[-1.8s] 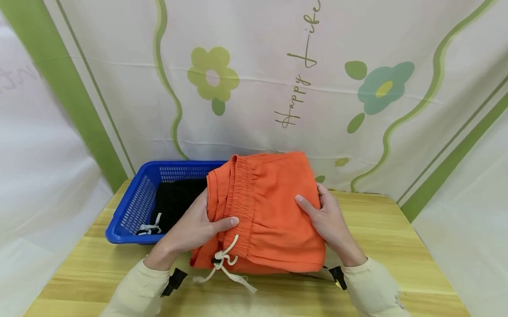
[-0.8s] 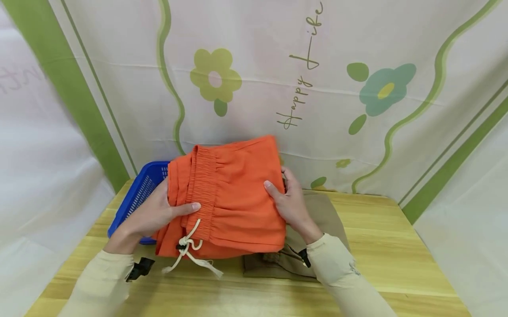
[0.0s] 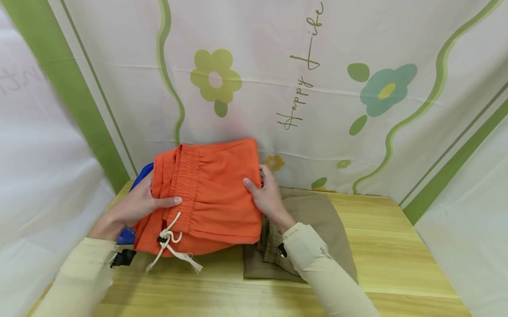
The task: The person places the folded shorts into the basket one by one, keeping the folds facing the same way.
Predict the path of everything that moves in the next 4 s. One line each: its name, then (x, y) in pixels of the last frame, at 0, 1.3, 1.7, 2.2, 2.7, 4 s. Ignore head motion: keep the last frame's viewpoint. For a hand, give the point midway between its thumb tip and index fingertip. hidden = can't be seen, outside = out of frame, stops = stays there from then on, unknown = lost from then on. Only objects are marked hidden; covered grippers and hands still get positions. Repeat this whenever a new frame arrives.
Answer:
orange shorts: (204, 195) (191, 197) stops
left hand: (179, 186) (163, 183) (161, 188) (157, 192) (165, 190) (179, 207)
right hand: (245, 173) (225, 183) (227, 185) (233, 190) (231, 191) (209, 210)

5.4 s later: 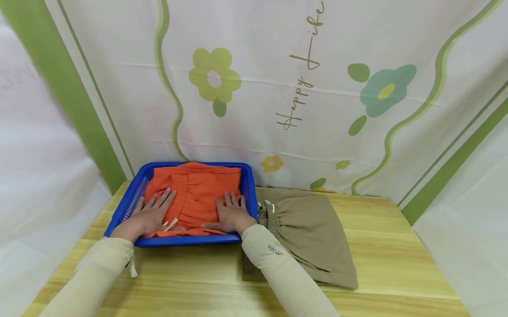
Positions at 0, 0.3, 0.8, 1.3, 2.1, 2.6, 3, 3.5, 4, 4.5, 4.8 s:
left hand: (178, 210) (178, 209) (180, 202) (196, 198) (235, 206) (253, 213) (261, 216) (274, 224) (296, 239) (288, 241) (286, 239)
right hand: (208, 212) (208, 210) (211, 206) (224, 199) (272, 199) (298, 205) (315, 211) (329, 216) (338, 224) (338, 232) (341, 235)

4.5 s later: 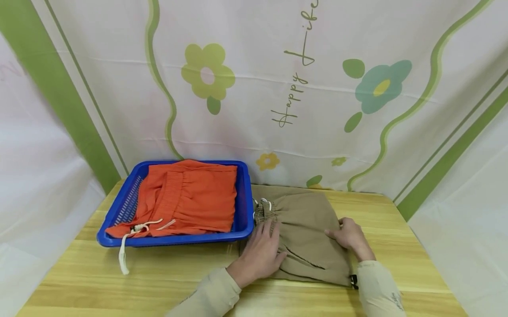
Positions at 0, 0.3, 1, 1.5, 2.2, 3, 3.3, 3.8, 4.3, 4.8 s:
khaki shorts: (297, 234) (300, 235) (310, 237) (314, 244) (314, 247) (314, 248) (315, 247) (316, 236) (310, 229) (299, 224)
left hand: (284, 238) (282, 237) (271, 221) (276, 228) (281, 231) (277, 230) (279, 227) (278, 216) (273, 208) (258, 202)
right hand: (334, 229) (337, 232) (348, 231) (348, 234) (341, 237) (342, 230) (343, 224) (348, 216) (347, 210) (341, 204)

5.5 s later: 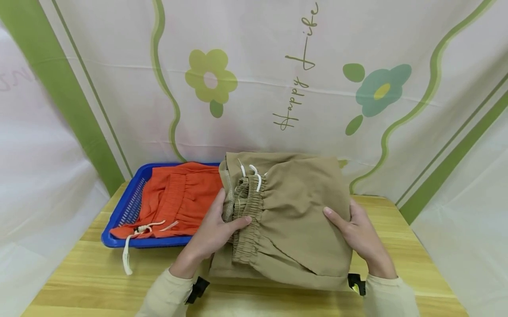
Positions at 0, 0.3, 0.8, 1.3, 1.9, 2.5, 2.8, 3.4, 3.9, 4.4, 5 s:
khaki shorts: (285, 220) (275, 219) (260, 214) (248, 210) (230, 203) (214, 197) (205, 196) (193, 196) (186, 194) (183, 195) (182, 196)
left hand: (245, 200) (234, 198) (219, 194) (208, 192) (191, 185) (172, 179) (165, 178) (152, 177) (147, 176) (143, 176) (145, 179)
right hand: (327, 203) (318, 201) (301, 197) (290, 189) (272, 184) (256, 181) (247, 177) (233, 177) (227, 173) (223, 176) (224, 180)

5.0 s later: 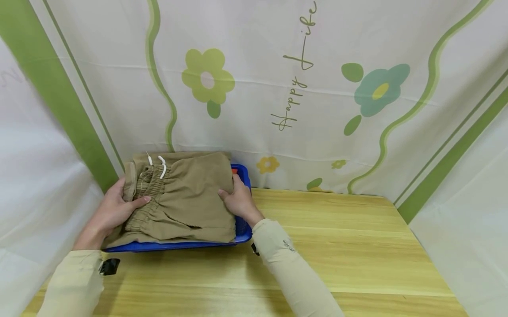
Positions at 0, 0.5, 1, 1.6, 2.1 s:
left hand: (141, 182) (140, 188) (141, 187) (167, 204) (163, 211)
right hand: (222, 182) (225, 184) (224, 186) (203, 204) unknown

